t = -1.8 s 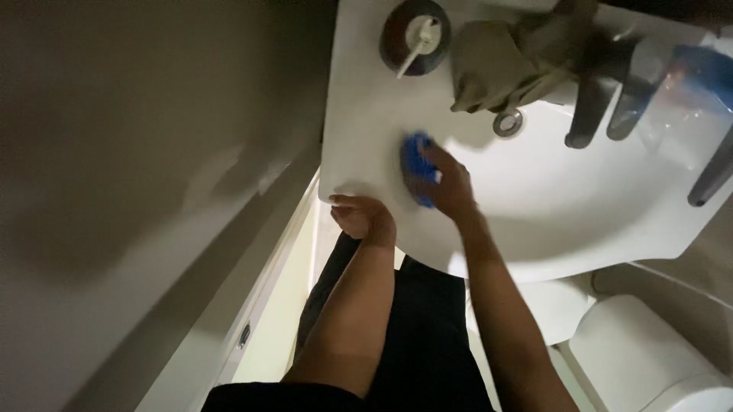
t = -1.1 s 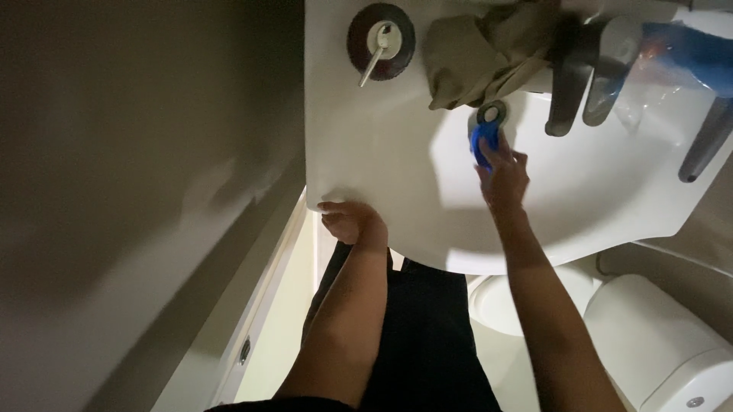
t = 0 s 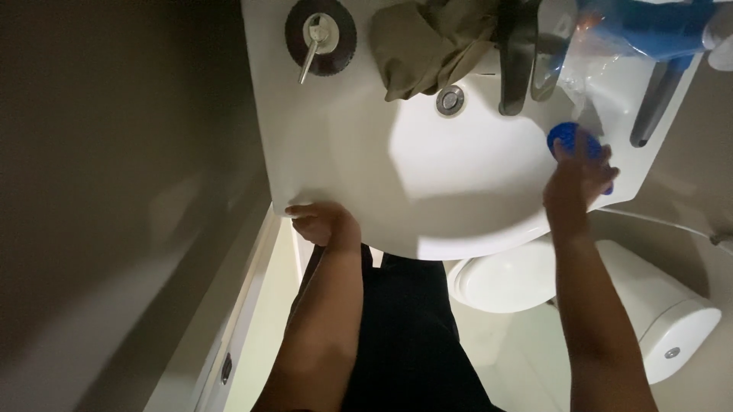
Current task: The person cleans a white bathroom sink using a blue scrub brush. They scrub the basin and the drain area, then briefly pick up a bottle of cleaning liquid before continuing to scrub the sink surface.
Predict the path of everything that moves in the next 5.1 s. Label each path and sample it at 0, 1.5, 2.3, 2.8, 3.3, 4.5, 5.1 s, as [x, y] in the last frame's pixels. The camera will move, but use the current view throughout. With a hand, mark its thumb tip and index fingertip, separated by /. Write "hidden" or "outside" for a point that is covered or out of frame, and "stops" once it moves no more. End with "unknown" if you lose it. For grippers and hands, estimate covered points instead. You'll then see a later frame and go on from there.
blue scrub brush: [578, 153] [386, 149] [441, 124] [459, 111] [479, 119] [539, 145] [516, 178]
left hand: [287, 212]/[313, 212] [286, 209]/[305, 212] [287, 208]/[309, 207] [285, 197]/[312, 202] [303, 192]/[316, 193] [301, 194]/[316, 193] [299, 194]/[324, 195]
right hand: [567, 169]/[562, 136] [386, 162]/[378, 142] [428, 144]/[438, 117] [450, 142]/[450, 116] [463, 134]/[476, 112] [534, 166]/[547, 161] [514, 191]/[517, 183]

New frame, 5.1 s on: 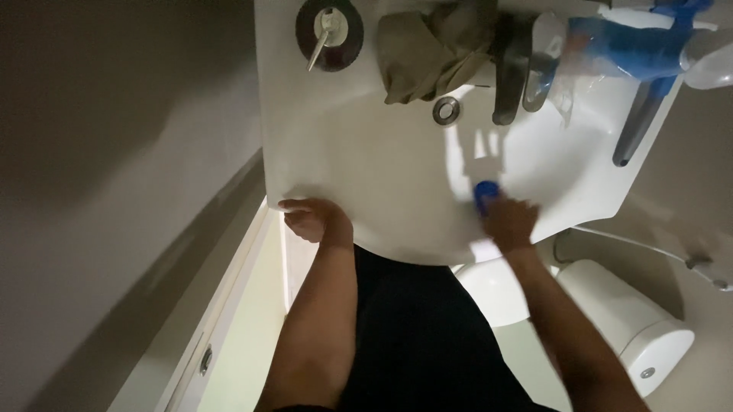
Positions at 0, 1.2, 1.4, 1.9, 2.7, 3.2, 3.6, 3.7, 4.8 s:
blue scrub brush: [488, 200] [413, 157] [426, 195] [422, 162] [491, 169] [405, 206] [468, 205] [463, 222] [577, 262]
left hand: [278, 204]/[303, 207] [300, 199]/[312, 203] [300, 196]/[313, 201] [307, 199]/[318, 201] [295, 216]/[311, 220] [271, 237]/[295, 236] [256, 259]/[281, 250] [266, 252]/[289, 255] [324, 257]/[332, 257]
right hand: [486, 213]/[488, 205] [401, 175]/[410, 153] [435, 214]/[422, 197] [419, 177]/[418, 162] [472, 186]/[487, 167] [413, 224]/[403, 202] [463, 231]/[458, 208] [461, 245]/[457, 224] [550, 276]/[583, 262]

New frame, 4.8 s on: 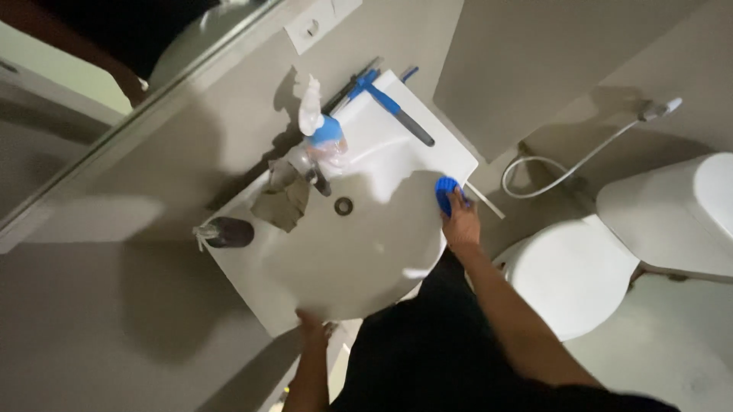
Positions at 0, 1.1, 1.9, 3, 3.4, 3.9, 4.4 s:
blue scrub brush: [449, 196] [431, 197] [425, 175] [397, 251] [372, 288] [319, 273] [346, 290]
left hand: [298, 315]/[308, 312] [310, 361]/[302, 368] [313, 347]/[298, 348] [310, 319]/[302, 323] [301, 344]/[302, 351] [298, 348]/[287, 356] [289, 353]/[277, 358]
right hand: [443, 217]/[452, 193] [434, 218]/[430, 195] [427, 196]/[424, 173] [412, 260]/[398, 256] [386, 297]/[371, 292] [334, 278]/[323, 274] [352, 297]/[341, 291]

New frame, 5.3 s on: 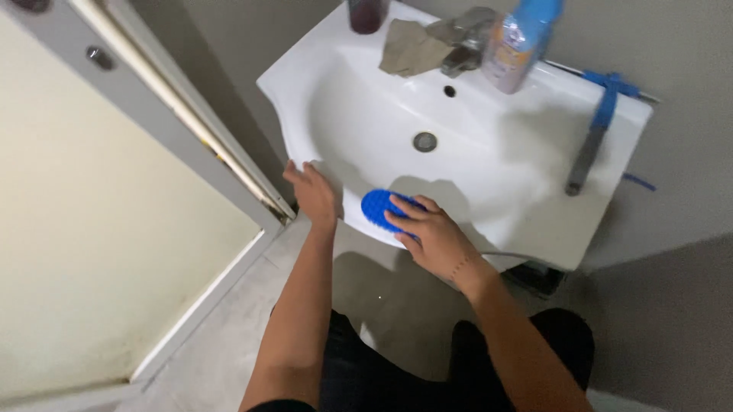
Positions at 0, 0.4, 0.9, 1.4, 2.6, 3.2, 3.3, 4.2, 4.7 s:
blue scrub brush: [392, 213] [445, 214] [381, 196] [395, 181] [417, 170] [375, 131] [385, 128] [392, 176] [446, 174]
left hand: [305, 164]/[291, 163] [305, 156]/[288, 157] [314, 159]/[283, 159] [315, 157]/[284, 157] [317, 150]/[300, 147] [326, 151]/[314, 147] [324, 151]/[313, 148] [323, 146]/[314, 145] [338, 147]/[322, 137]
right hand: [401, 235]/[385, 215] [452, 236]/[435, 218] [395, 208]/[376, 192] [388, 188]/[385, 174] [409, 182]/[411, 164] [368, 141]/[359, 108] [380, 138]/[369, 108] [383, 183]/[377, 167] [451, 183]/[430, 169]

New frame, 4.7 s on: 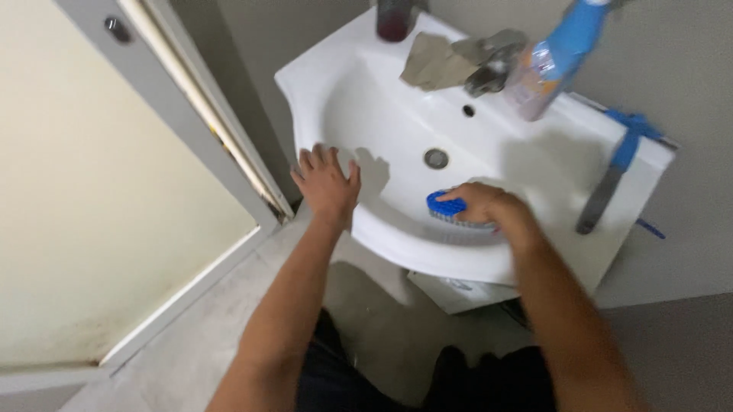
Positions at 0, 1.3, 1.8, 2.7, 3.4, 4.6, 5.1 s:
blue scrub brush: [458, 212] [477, 182] [494, 164] [559, 125] [547, 124] [643, 135] [704, 143]
spray bottle of cleaner with blue label: [555, 59] [560, 64] [390, 126] [363, 136] [334, 116] hidden hidden
left hand: [356, 166]/[341, 153] outside/[555, 16] [460, 108]/[456, 77] [440, 157]/[448, 143] [395, 160]/[397, 165] unknown
right hand: [462, 221]/[443, 203] [480, 190]/[470, 180] [496, 155]/[493, 140] [563, 123]/[579, 104] [545, 121]/[564, 105] [641, 143]/[684, 142] [689, 162]/outside

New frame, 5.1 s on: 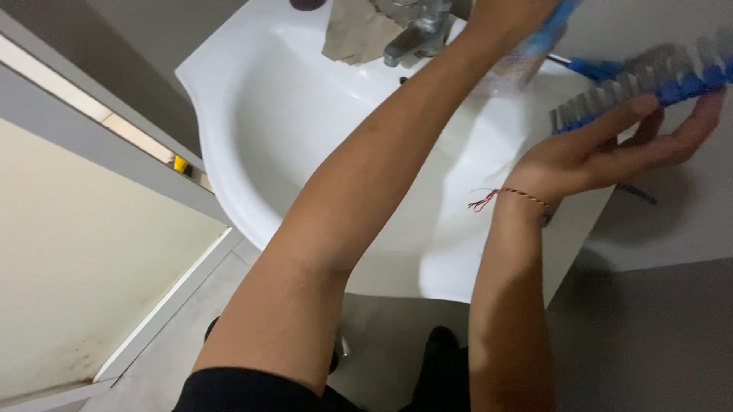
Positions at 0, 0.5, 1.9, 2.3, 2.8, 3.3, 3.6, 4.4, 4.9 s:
blue scrub brush: [647, 89] [627, 65] [383, 218] [348, 190] [422, 127] [461, 139] [425, 113] [359, 212] [308, 179]
right hand: [633, 116]/[702, 104] [568, 106]/[623, 95] [391, 225]/[369, 208] [344, 205]/[339, 181] [423, 135]/[435, 113] [460, 161]/[455, 133] [427, 129]/[422, 107] [362, 222]/[354, 206] [310, 189]/[297, 162]

